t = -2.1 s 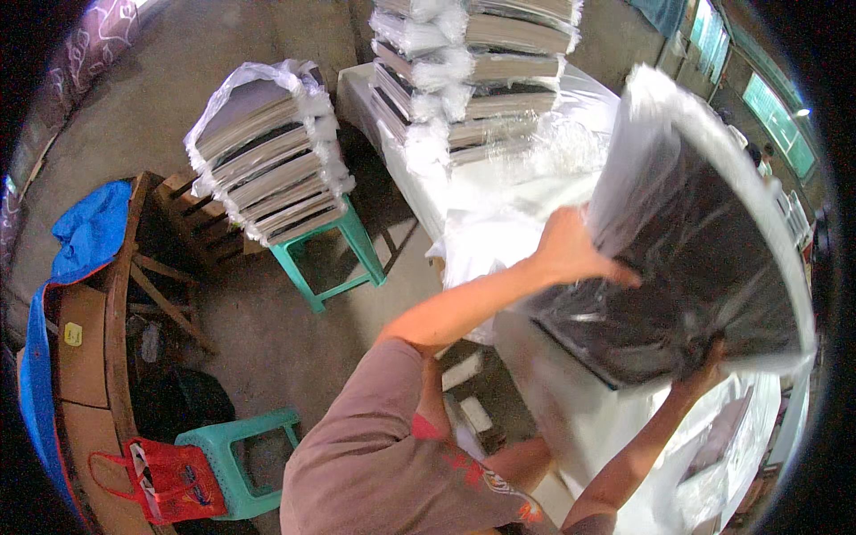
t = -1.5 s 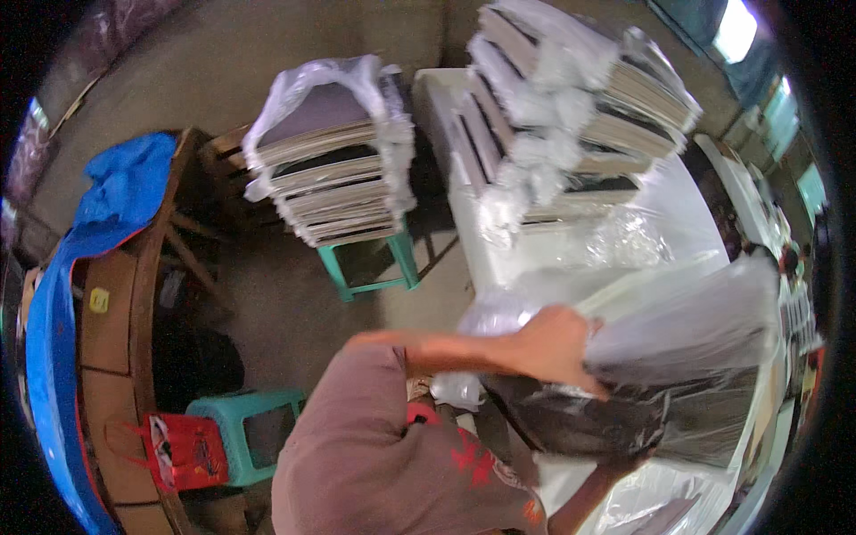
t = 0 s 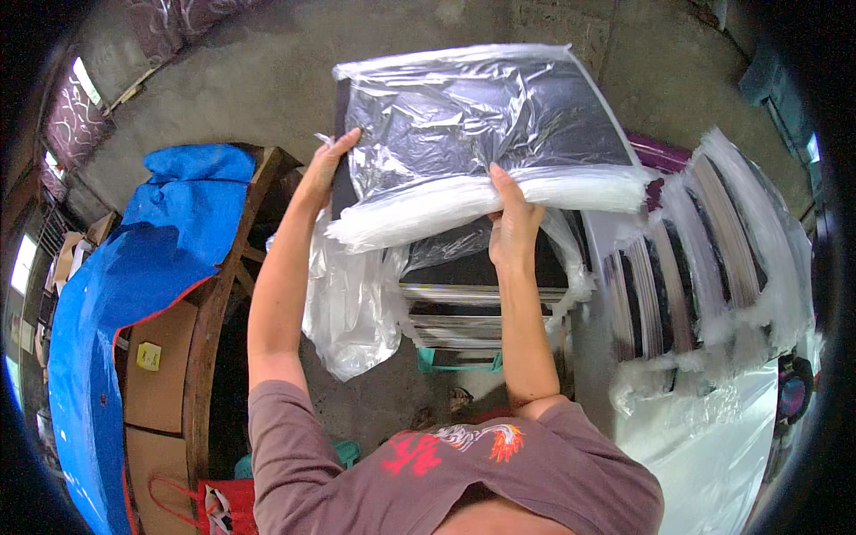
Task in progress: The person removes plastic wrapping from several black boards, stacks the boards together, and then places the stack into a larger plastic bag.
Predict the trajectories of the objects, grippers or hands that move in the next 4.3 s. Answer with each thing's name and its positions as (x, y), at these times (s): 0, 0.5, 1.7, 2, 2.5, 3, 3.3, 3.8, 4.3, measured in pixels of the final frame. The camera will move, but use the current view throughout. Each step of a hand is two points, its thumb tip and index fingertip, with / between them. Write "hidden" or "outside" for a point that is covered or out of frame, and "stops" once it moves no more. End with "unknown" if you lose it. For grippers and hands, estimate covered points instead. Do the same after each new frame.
plastic-wrapped bundle of black boards: (475, 140) (490, 180) (523, 185) stops
crumpled clear plastic bag: (345, 305) (360, 290) (501, 463) outside outside outside (724, 517) (684, 534) outside
left hand: (354, 134)/(362, 144) (391, 164)/(394, 172) (592, 445)/(571, 427) (679, 485)/(664, 486) outside (676, 521)/(692, 510) (703, 518)/(719, 502) (668, 534)/(687, 525) outside
right hand: (494, 173)/(508, 164) (491, 205)/(512, 201) (486, 462)/(499, 445) outside outside outside outside outside unknown

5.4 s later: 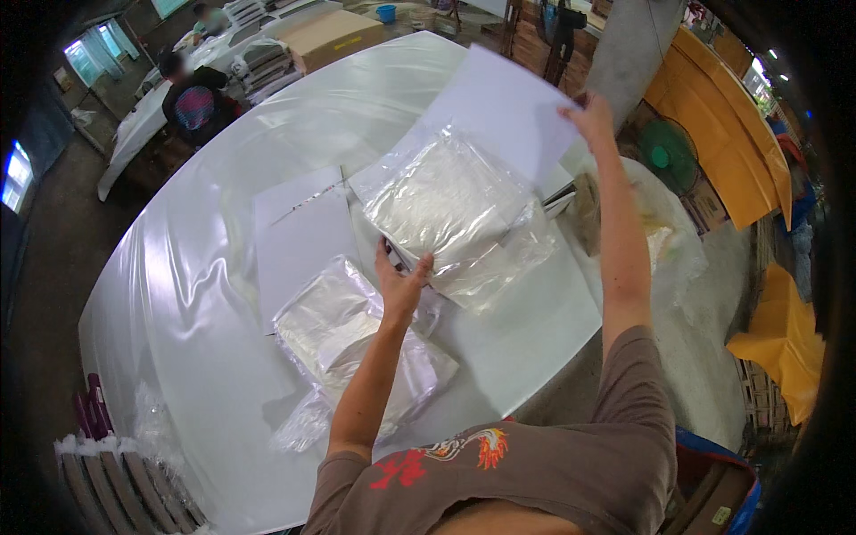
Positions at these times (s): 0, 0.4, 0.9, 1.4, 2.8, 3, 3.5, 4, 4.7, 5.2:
small pack of clear plastic sleeves: (350, 341) (350, 341) (350, 341) (369, 347) (347, 323) (357, 348) stops
large pack of clear plastic sleeves: (455, 217) (455, 223) (457, 229) (456, 238) (456, 238) (449, 236) (441, 319) (476, 350) stops
black-and-white board: (488, 120) (488, 14) (305, 47) (272, 237) (312, 183) stops
black-and-white board: hidden (464, 172) (464, 172) (464, 172) (464, 172) (464, 172) (464, 172) (464, 188) (397, 151) (283, 262)
left hand: (429, 255)/(385, 240) (435, 253)/(390, 234) (454, 252)/(431, 247) (317, 321)/(273, 326) (345, 290)/(321, 278) (438, 276)/(403, 265) (476, 385)/(472, 383) (493, 428)/(497, 429) (342, 252)/(317, 242) (343, 267)/(320, 262)
right hand: (561, 106)/(580, 98) outside outside (323, 261)/(310, 263) (516, 159)/(526, 141) (545, 174)/(558, 163) (487, 279)/(494, 257) (569, 169)/(583, 160) (497, 79)/(509, 61) (506, 248)/(512, 220)

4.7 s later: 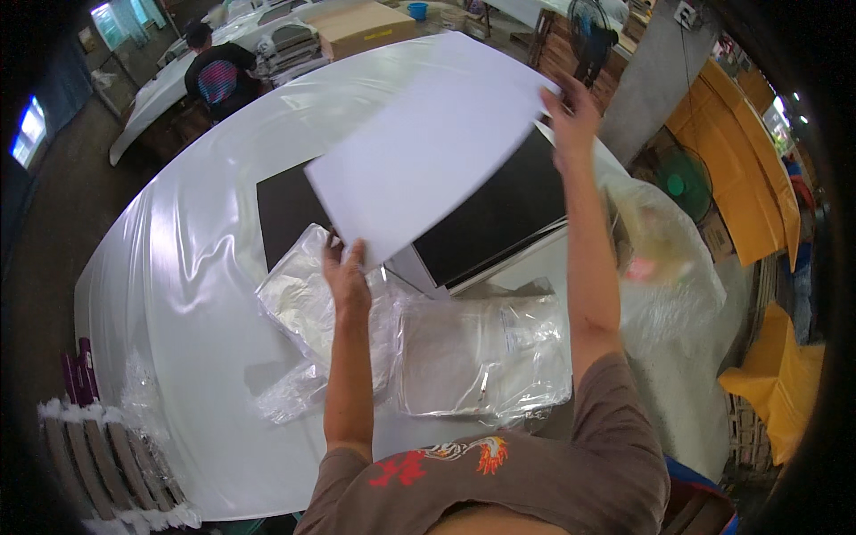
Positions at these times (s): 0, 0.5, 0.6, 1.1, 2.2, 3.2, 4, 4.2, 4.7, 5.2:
large pack of clear plastic sleeves: (481, 356) (481, 356) (481, 356) (475, 365) (334, 248) stops
black-and-white board: (428, 147) (294, 247) (309, 242) (279, 201) stops
stack of black boards: (492, 214) (492, 214) (492, 214) (492, 214) (492, 214) (497, 210) (492, 271) (485, 282) (495, 288) (479, 355)
left hand: (358, 243)/(333, 229) (356, 258)/(332, 251) (365, 262)/(345, 251) (421, 347)/(394, 307) (360, 268)/(322, 254) (419, 243)/(416, 247) (448, 348)/(421, 336) (420, 338)/(420, 330) (427, 353)/(396, 333) (415, 441)/(371, 416)
right hand: (536, 90)/(548, 74) (524, 257)/(532, 230) (562, 303)/(584, 282) (538, 364)/(558, 340) (485, 169)/(494, 137) (553, 182)/(549, 186) (546, 204)/(558, 195) (542, 192)/(553, 196) (570, 223)/(574, 202) (578, 332)/(579, 301)

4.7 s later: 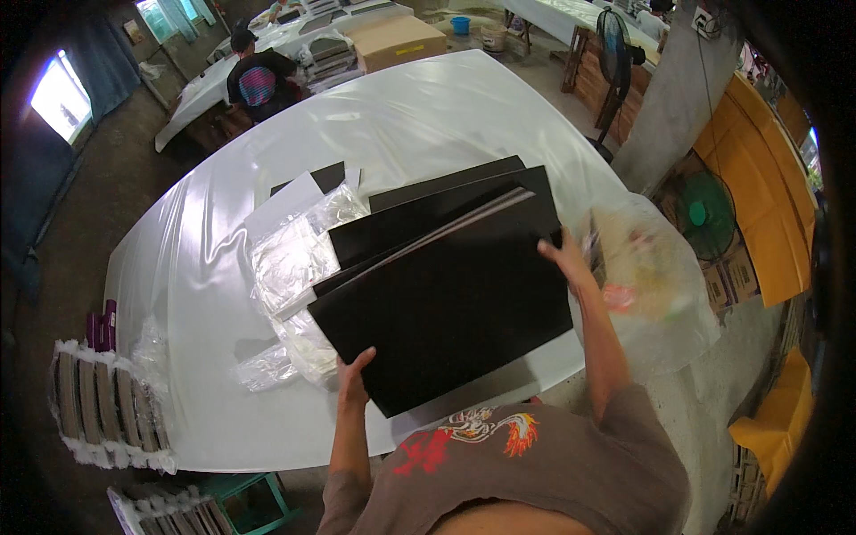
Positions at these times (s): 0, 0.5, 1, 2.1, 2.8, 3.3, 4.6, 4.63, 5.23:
stack of black boards: (444, 301) (430, 363) (406, 405) (434, 411) (438, 413) (436, 414) (434, 405) stops
left hand: (373, 351)/(358, 331) (355, 430)/(327, 400) (262, 440)/(274, 385) (440, 435)/(430, 392) (428, 436)/(432, 405) (427, 435)/(432, 404) (441, 438)/(427, 402) (441, 438)/(427, 401) (424, 429)/(429, 399)
right hand: (534, 243)/(552, 223) (545, 359)/(554, 327) (571, 350)/(594, 275) (505, 366)/(470, 326) (509, 377)/(465, 333) (504, 372)/(463, 330) (500, 361)/(468, 339) (498, 360)/(469, 341) (485, 349)/(464, 344)

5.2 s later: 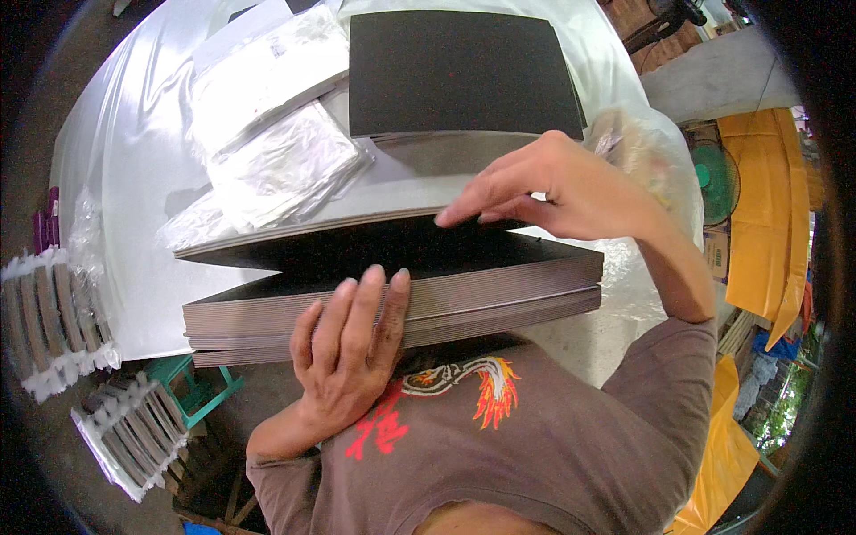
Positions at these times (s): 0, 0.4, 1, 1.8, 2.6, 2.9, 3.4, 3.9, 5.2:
left hand: (383, 324)/(397, 282) (384, 329)/(399, 283) (390, 324)/(399, 278) (388, 325)/(403, 284) (388, 332)/(408, 283) (389, 331)/(410, 285) (387, 336)/(407, 287) (389, 334)/(411, 286) (393, 338)/(413, 297)
right hand: (491, 223)/(460, 209) (491, 265)/(458, 200) (491, 248)/(452, 212) (485, 223)/(450, 214) (485, 281)/(450, 213) (483, 258)/(454, 224) (482, 248)/(454, 216) (490, 283)/(450, 210) (486, 277)/(451, 207)

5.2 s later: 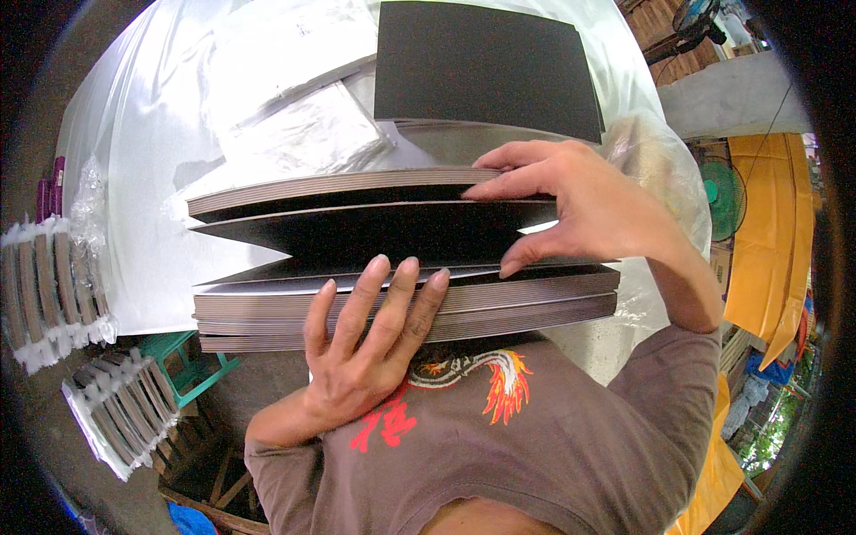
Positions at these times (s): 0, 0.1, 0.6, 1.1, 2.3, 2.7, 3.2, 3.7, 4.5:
left hand: (411, 321)/(436, 279) (410, 319)/(435, 276) (409, 317)/(431, 272) (407, 315)/(434, 273) (397, 304)/(410, 252) (398, 306)/(411, 259) stops
right hand: (511, 264)/(481, 192) (513, 266)/(483, 199) (518, 275)/(503, 243) (515, 275)/(504, 229) (503, 237)/(487, 206) (498, 230)/(488, 206) (503, 244)/(474, 193) (503, 243)/(475, 180) (502, 207)/(468, 190)

